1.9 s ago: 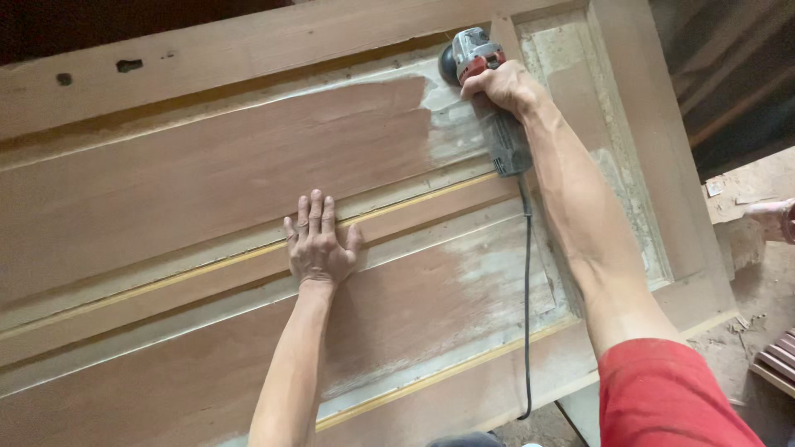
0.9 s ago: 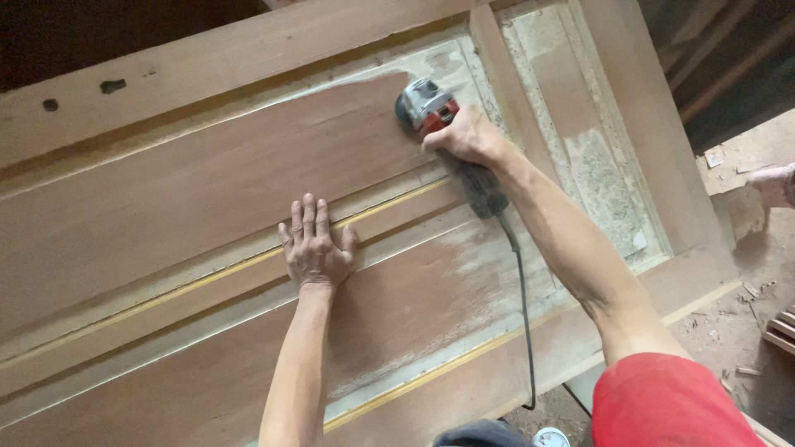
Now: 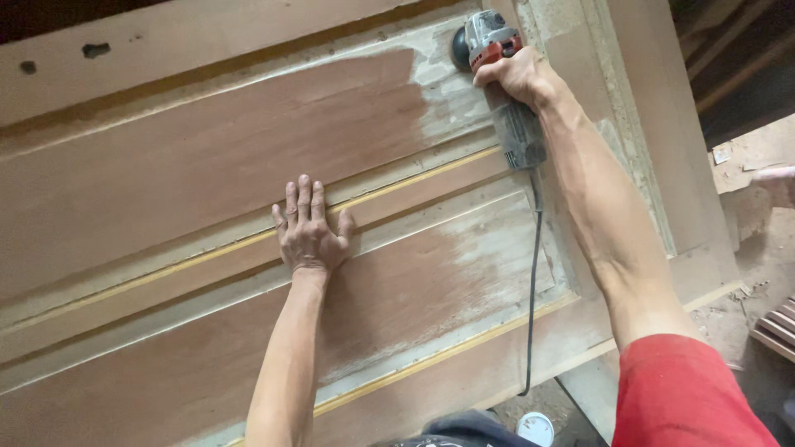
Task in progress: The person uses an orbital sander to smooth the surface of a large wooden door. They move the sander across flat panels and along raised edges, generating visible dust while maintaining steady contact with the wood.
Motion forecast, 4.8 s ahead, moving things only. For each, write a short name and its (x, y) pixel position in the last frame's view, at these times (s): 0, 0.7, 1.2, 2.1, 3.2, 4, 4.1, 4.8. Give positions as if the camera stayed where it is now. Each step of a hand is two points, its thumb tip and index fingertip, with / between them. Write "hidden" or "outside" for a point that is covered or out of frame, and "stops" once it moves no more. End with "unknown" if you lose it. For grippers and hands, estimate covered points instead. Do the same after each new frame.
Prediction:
gray and red corded power sander: (504, 89) (472, 116) (486, 101) (482, 141) (508, 182) (529, 155) (522, 159) (505, 169)
right hand: (476, 87)/(488, 88) (445, 101)/(454, 92) (458, 95)/(469, 94) (456, 140)/(467, 124) (485, 171)/(496, 157) (501, 147)/(504, 137) (497, 150)/(498, 142) (482, 162)/(484, 152)

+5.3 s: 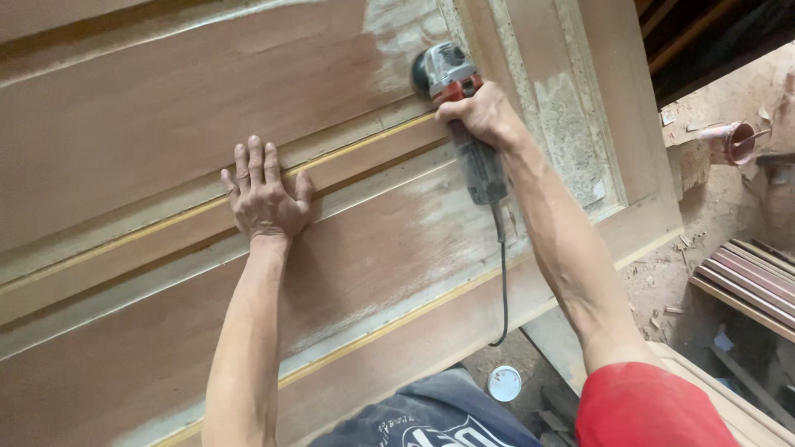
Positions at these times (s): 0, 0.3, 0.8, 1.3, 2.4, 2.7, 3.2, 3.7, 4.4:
gray and red corded power sander: (466, 122) (478, 117) (451, 123) (394, 130) (430, 42) (441, 30) (314, 57) (406, 26) (431, 21)
left hand: (301, 179)/(269, 146) (302, 178)/(270, 145) (300, 176)/(269, 143) (301, 174)/(270, 140) (314, 180)/(274, 134) (314, 177)/(277, 134) stops
right hand: (440, 117)/(442, 106) (455, 105)/(456, 97) (429, 115)/(429, 105) (368, 130)/(387, 103) (402, 26)/(415, 25) (413, 13)/(423, 16) (273, 51)/(288, 39) (376, 22)/(388, 14) (396, 0)/outside

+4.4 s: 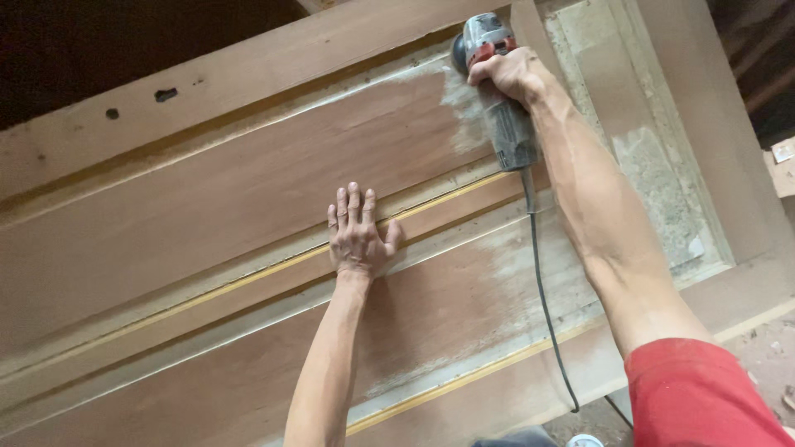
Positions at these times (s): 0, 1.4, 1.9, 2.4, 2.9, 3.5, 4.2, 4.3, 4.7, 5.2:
gray and red corded power sander: (499, 92) (554, 138) (445, 166) (539, 145) (440, 218) (387, 233) (519, 196) (489, 200) (364, 261) (298, 288)
left hand: (393, 222)/(369, 190) (397, 220)/(376, 188) (401, 222)/(381, 191) (395, 228)/(376, 196) (391, 220)/(380, 206) (303, 236)/(285, 221) (310, 234)/(290, 220) (310, 235)/(287, 219) (253, 277)/(230, 262) (230, 291)/(190, 278)
right hand: (469, 79)/(480, 75) (532, 131)/(539, 127) (417, 165)/(434, 146) (516, 138)/(526, 138) (415, 217)/(416, 204) (360, 235)/(376, 215) (499, 186)/(502, 180) (464, 194)/(466, 186) (339, 264)/(343, 246) (268, 294)/(284, 272)

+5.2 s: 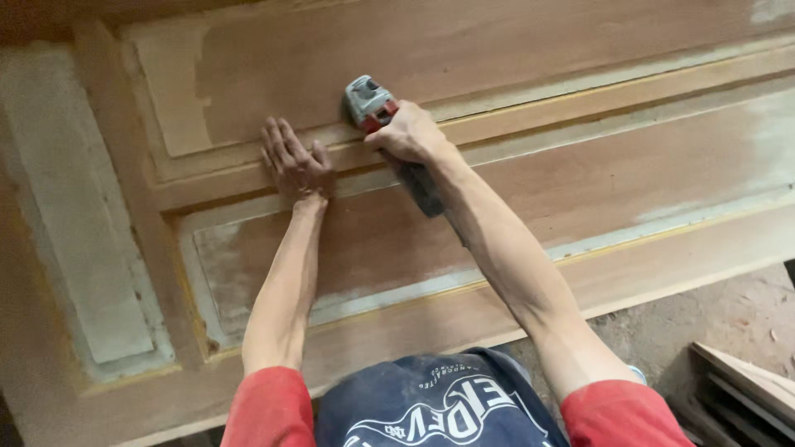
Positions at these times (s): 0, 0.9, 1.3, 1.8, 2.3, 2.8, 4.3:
gray and red corded power sander: (397, 147) (555, 115) (462, 142) (341, 203) (276, 229) (255, 220) (259, 205)
left hand: (317, 144)/(279, 120) (319, 144)/(285, 119) (324, 161)/(294, 138) (231, 225)/(184, 222) (224, 228)/(182, 223) (227, 223)/(187, 217) (220, 224)/(181, 219)
right hand: (369, 144)/(383, 128) (531, 100)/(533, 89) (437, 138)/(433, 121) (315, 207)/(324, 189) (248, 226)/(252, 207) (229, 229)/(231, 211) (231, 211)/(238, 194)

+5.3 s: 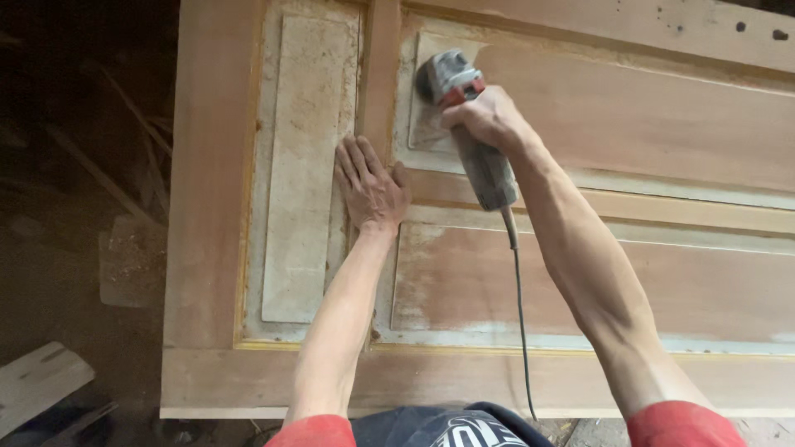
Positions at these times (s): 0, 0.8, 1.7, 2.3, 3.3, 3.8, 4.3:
gray and red corded power sander: (471, 129) (462, 140) (454, 96) (526, 119) (509, 116) (499, 164) (522, 187)
left hand: (398, 165)/(357, 138) (403, 159)/(358, 130) (404, 165)/(355, 134) (404, 171)/(359, 134) (407, 168)/(366, 132) (412, 161)/(372, 120) (402, 160)/(368, 115)
right hand: (443, 125)/(443, 114) (441, 127)/(445, 116) (432, 74)/(437, 60) (503, 102)/(507, 100) (485, 95)/(488, 90) (476, 152)/(478, 137) (507, 177)/(511, 167)

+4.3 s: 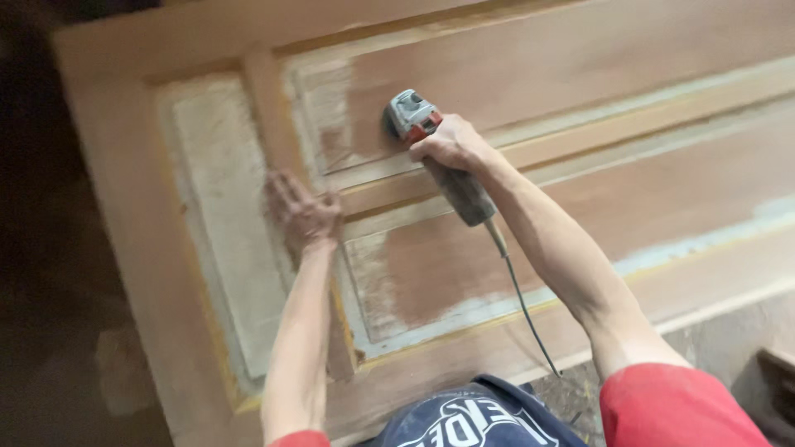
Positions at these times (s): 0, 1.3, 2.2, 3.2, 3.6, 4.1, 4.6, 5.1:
gray and red corded power sander: (441, 158) (532, 47) (493, 37) (531, 51) (446, 85) (627, 55) (513, 74) (396, 110)
left hand: (331, 191)/(279, 171) (405, 165)/(374, 129) (372, 156)/(334, 118) (420, 122)/(385, 87) (422, 110)/(385, 81) (421, 116)/(391, 90) (419, 107)/(384, 85) (388, 137)/(355, 125)
right hand: (419, 157)/(424, 145) (507, 32)/(514, 31) (466, 22)/(471, 18) (508, 44)/(510, 45) (421, 83)/(433, 74) (604, 43)/(607, 43) (488, 74)/(488, 65) (370, 112)/(381, 103)

